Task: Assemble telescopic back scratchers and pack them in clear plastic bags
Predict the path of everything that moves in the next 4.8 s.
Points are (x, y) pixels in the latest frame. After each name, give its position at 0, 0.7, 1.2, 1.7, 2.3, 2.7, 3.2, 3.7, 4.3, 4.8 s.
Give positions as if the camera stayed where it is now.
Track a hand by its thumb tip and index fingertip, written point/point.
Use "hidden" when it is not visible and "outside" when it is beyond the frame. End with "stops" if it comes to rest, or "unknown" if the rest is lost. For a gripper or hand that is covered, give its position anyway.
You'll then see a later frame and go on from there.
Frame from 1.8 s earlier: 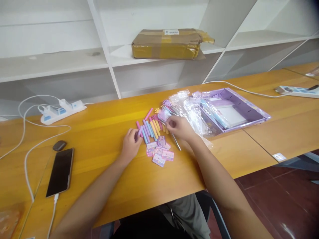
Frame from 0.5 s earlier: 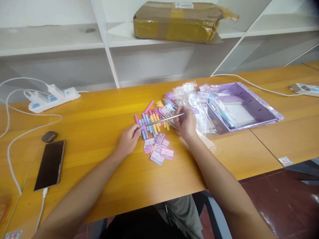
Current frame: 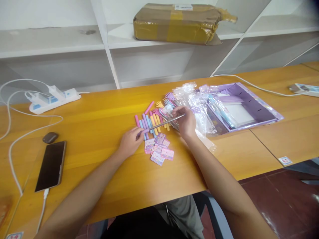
purple handle grip: (142, 133) (140, 133) (140, 134) (139, 135) (138, 136) (139, 136) (140, 136) (137, 135) (115, 155) (91, 169)
telescopic metal rod with purple claw: (168, 121) (166, 123) (162, 125) (158, 128) (154, 131) (153, 133) (154, 134) (152, 128) (159, 150) (180, 157)
left hand: (143, 132)/(147, 133) (142, 132)/(144, 134) (143, 133)/(144, 135) (144, 133)/(145, 136) (144, 134)/(145, 137) (144, 135)/(145, 138) (147, 139)/(145, 139) (143, 135)/(142, 137) (113, 156)/(111, 155) (93, 173)/(93, 169)
right hand: (187, 104)/(175, 112) (184, 106)/(170, 115) (175, 111)/(162, 121) (171, 116)/(156, 125) (158, 123)/(146, 130) (156, 125)/(144, 133) (156, 131)/(143, 131) (162, 123)/(156, 117) (207, 142)/(195, 137) (254, 146)/(243, 141)

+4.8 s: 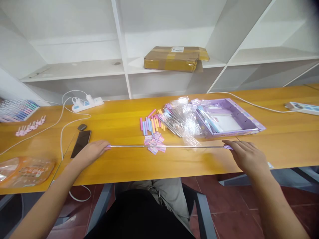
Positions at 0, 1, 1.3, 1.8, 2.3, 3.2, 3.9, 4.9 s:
purple handle grip: (108, 147) (105, 149) (111, 152) (140, 149) (139, 154) hidden (108, 151) (148, 154)
telescopic metal rod with purple claw: (168, 147) (167, 150) (167, 150) (149, 149) (149, 154) (159, 147) (162, 152) (157, 154)
left hand: (109, 148)/(108, 149) (104, 150)/(105, 151) (109, 151)/(109, 153) (139, 151)/(137, 152) (137, 155)/(136, 157) unknown
right hand: (229, 146)/(223, 143) (229, 155)/(225, 149) (225, 151)/(220, 146) (164, 151)/(162, 152) (160, 153)/(159, 151) (223, 150)/(213, 146) (224, 156)/(217, 150) (172, 154)/(167, 150)

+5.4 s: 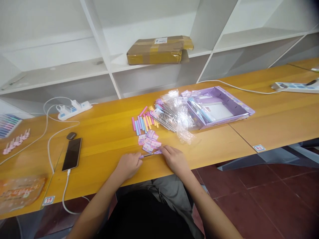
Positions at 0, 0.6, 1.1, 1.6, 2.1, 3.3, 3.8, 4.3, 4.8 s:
purple handle grip: (141, 157) (99, 157) (100, 157) (108, 160) (140, 156) (135, 134) (133, 133) (141, 132) (149, 130)
telescopic metal rod with purple claw: (151, 154) (163, 150) (163, 151) (169, 152) (148, 151) (138, 124) (135, 121) (136, 120) (150, 114)
clear plastic bag: hidden hidden hidden hidden hidden (185, 126) (158, 89) (135, 122) (134, 125)
left hand: (138, 158)/(138, 161) (94, 157)/(95, 158) (97, 158)/(98, 159) (105, 161)/(107, 163) (137, 158)/(138, 160) (137, 134)/(139, 138) (134, 133)/(137, 133) (141, 136)/(142, 139) (134, 131)/(135, 133)
right hand: (165, 151)/(159, 148) (226, 142)/(218, 138) (224, 148)/(218, 140) (228, 146)/(224, 138) (163, 146)/(161, 147) (186, 117)/(188, 115) (159, 101)/(159, 104) (142, 119)/(141, 119) (149, 114)/(146, 115)

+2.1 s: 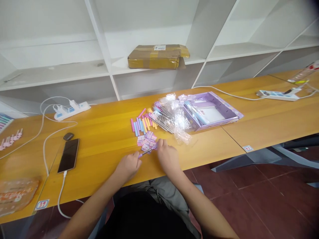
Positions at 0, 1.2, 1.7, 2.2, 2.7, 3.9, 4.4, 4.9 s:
purple handle grip: (140, 155) (135, 134) (134, 133) (141, 131) (149, 130) hidden hidden (134, 136)
telescopic metal rod with purple claw: (148, 151) (139, 124) (135, 121) (136, 121) (151, 115) (134, 131) (137, 130) (124, 127)
clear plastic bag: hidden (183, 127) (159, 91) (135, 122) (134, 125) (118, 122) (123, 120) (122, 126)
left hand: (137, 158)/(138, 160) (138, 134)/(139, 138) (135, 133)/(137, 133) (141, 136)/(142, 139) (134, 131)/(135, 133) (121, 121)/(123, 124) (127, 125)/(130, 126) (118, 121)/(120, 120)
right hand: (162, 146)/(160, 147) (184, 119)/(185, 116) (160, 103)/(160, 105) (143, 119)/(142, 120) (149, 115)/(146, 116) (137, 134)/(138, 138) (137, 132)/(136, 133) (136, 143)/(131, 134)

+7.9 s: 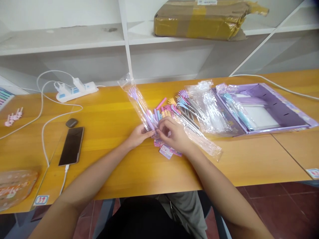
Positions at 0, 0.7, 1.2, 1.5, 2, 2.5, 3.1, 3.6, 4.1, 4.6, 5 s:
purple handle grip: (150, 124) (152, 125) (151, 125) (152, 124) (158, 135) (139, 164) (136, 174) (135, 181) (131, 182) stops
telescopic metal rod with purple claw: (140, 106) (138, 110) (139, 109) (140, 104) (166, 114) (142, 139) (140, 146) (141, 153) (142, 157) stops
clear plastic bag: (140, 106) (138, 110) (139, 110) (139, 104) (166, 114) (142, 145) (139, 157) (139, 163) stops
small purple label card: hidden hidden hidden hidden hidden hidden (170, 133) (171, 131) (161, 126) (163, 123) (161, 125)
left hand: (157, 132)/(156, 129) (158, 134)/(156, 130) (157, 134)/(155, 130) (156, 133)/(155, 128) (156, 142)/(157, 141) (147, 119)/(146, 120) (143, 113)/(144, 126) (145, 117)/(146, 124) (154, 125)/(153, 130) stops
right hand: (158, 131)/(161, 133) (159, 128)/(163, 131) (157, 127)/(162, 129) (158, 126)/(159, 125) (160, 122)/(161, 124) (160, 129)/(162, 134) (168, 138)/(173, 131) (167, 133)/(176, 134) (160, 128)/(162, 119) (164, 126)/(161, 119) (162, 127)/(165, 114)

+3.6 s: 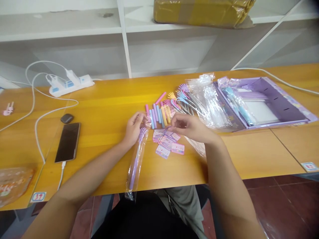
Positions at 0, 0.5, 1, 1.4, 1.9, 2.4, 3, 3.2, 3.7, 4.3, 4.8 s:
clear plastic bag: (137, 159) (137, 160) (137, 160) (137, 160) (138, 159) (138, 159) (143, 156) stops
small purple label card: (170, 127) (160, 121) (163, 118) (160, 120) (157, 120) (154, 125) (156, 124) (157, 124) (155, 124) (154, 122) (157, 123)
left hand: (144, 113)/(145, 119) (152, 121)/(152, 125) (155, 122)/(152, 126) (154, 121)/(151, 127) (158, 127)/(155, 127) (159, 128)/(156, 127) (159, 131)/(152, 119) (159, 131)/(159, 121) (158, 129)/(154, 113) (155, 123)/(153, 119) (154, 123)/(154, 120)
right hand: (166, 129)/(175, 129) (159, 123)/(161, 114) (163, 121)/(160, 114) (161, 123)/(164, 109) (158, 123)/(163, 106) (159, 125)/(155, 111) (162, 118)/(164, 110) (162, 117)/(164, 110) (163, 118)/(164, 109) (157, 125)/(156, 115) (155, 126)/(154, 116)

